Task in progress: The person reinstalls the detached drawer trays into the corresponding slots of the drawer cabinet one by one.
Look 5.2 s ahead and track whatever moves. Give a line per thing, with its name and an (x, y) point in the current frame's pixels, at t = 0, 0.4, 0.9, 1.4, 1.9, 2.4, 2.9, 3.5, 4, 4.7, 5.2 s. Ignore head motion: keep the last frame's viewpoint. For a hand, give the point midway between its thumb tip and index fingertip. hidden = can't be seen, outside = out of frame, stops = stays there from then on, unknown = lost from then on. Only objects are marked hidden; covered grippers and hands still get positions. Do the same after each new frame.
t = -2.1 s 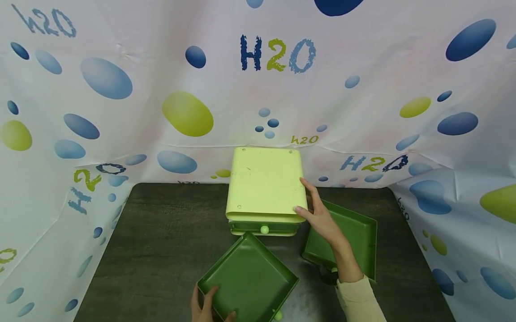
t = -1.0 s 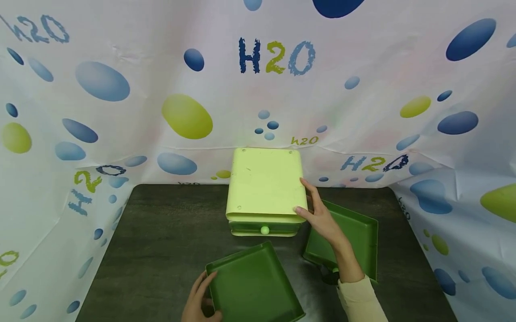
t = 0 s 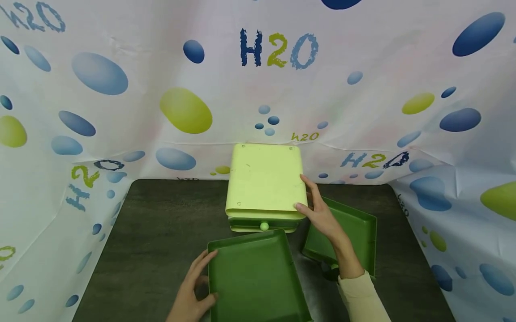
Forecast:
green drawer tray with knob: (256, 280) (258, 278) (260, 271) (266, 271) (268, 266) (271, 263) (271, 254) (272, 251) (272, 249) stops
left hand: (216, 272) (218, 269) (220, 261) (224, 257) (229, 249) (232, 243) (231, 235) (232, 230) stops

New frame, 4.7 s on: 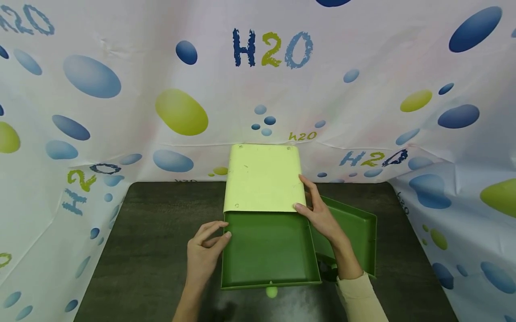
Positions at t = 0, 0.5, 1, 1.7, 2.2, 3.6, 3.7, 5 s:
green drawer tray with knob: (269, 248) (270, 247) (269, 245) (269, 244) (269, 244) (270, 241) (270, 240) (267, 235)
left hand: (228, 230) (229, 230) (227, 226) (230, 232) (231, 244) (235, 242) (235, 242) (232, 238)

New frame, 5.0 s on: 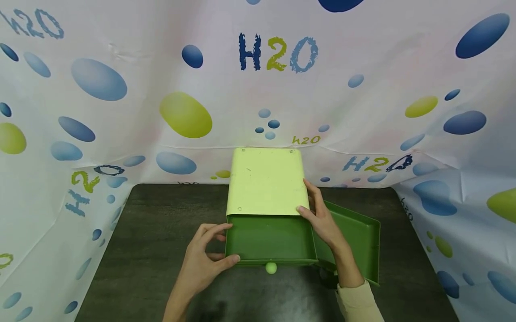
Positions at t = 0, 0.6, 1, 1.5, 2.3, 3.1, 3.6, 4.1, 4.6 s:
green drawer tray with knob: (270, 239) (269, 236) (269, 235) (268, 233) (268, 230) (268, 227) (268, 223) stops
left hand: (235, 242) (236, 245) (234, 242) (235, 239) (235, 236) (234, 231) (232, 222) (233, 217) (233, 213)

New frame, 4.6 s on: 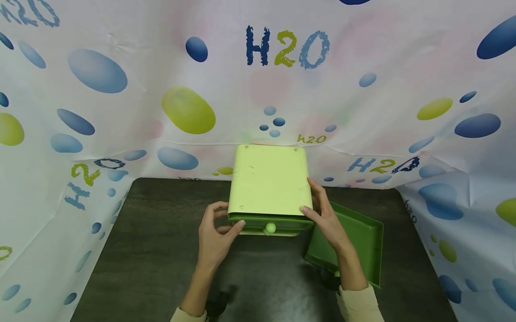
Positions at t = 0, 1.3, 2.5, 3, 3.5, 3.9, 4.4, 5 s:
left hand: (235, 213) (235, 208) (238, 205) (241, 201) (244, 197) stops
right hand: (305, 193) (306, 197) (310, 200) (319, 201) (329, 210) (338, 216) (352, 223) (365, 230)

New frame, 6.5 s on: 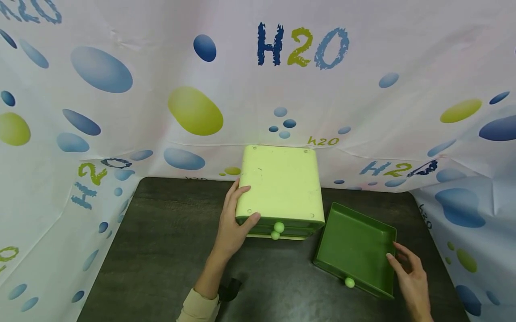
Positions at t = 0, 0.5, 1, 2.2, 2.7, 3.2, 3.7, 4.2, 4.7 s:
green drawer tray with knob: (356, 250) (356, 250) (356, 250) (355, 257) (358, 258) (358, 258) (360, 266) (353, 272) (349, 275)
right hand: (395, 247) (386, 251) (386, 251) (389, 264) (395, 264) (395, 262) (395, 268) (388, 269) (385, 268)

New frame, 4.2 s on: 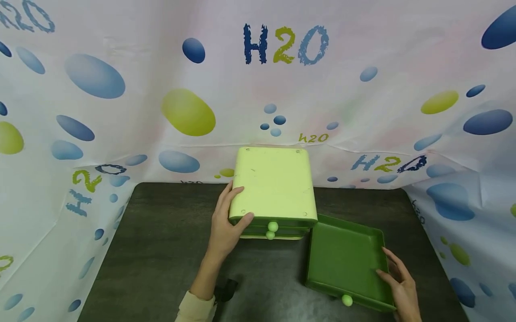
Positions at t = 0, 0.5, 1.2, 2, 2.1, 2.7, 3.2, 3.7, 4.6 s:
green drawer tray with knob: (348, 261) (346, 264) (341, 269) (342, 276) (343, 276) (340, 282) (336, 281) (328, 280) (316, 281)
right hand: (382, 257) (379, 256) (375, 260) (375, 269) (375, 270) (373, 275) (368, 275) (359, 275) (348, 275)

